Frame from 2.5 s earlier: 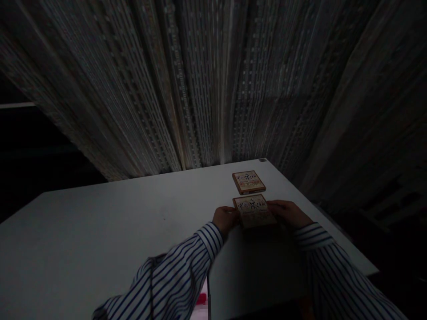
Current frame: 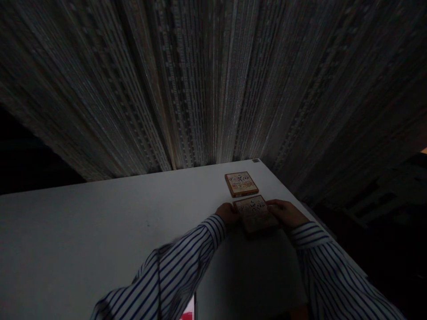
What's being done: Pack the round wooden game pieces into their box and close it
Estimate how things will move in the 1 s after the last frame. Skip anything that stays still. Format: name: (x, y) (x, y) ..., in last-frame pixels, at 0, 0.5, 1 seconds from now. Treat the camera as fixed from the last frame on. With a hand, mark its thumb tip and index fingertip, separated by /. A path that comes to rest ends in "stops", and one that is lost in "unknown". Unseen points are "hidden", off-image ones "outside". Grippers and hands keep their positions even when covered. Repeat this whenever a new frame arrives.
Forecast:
left hand: (242, 218)/(237, 217) (242, 216)/(235, 207) unknown
right hand: (267, 208)/(262, 206) (269, 211)/(266, 202) (268, 232)/(264, 210)

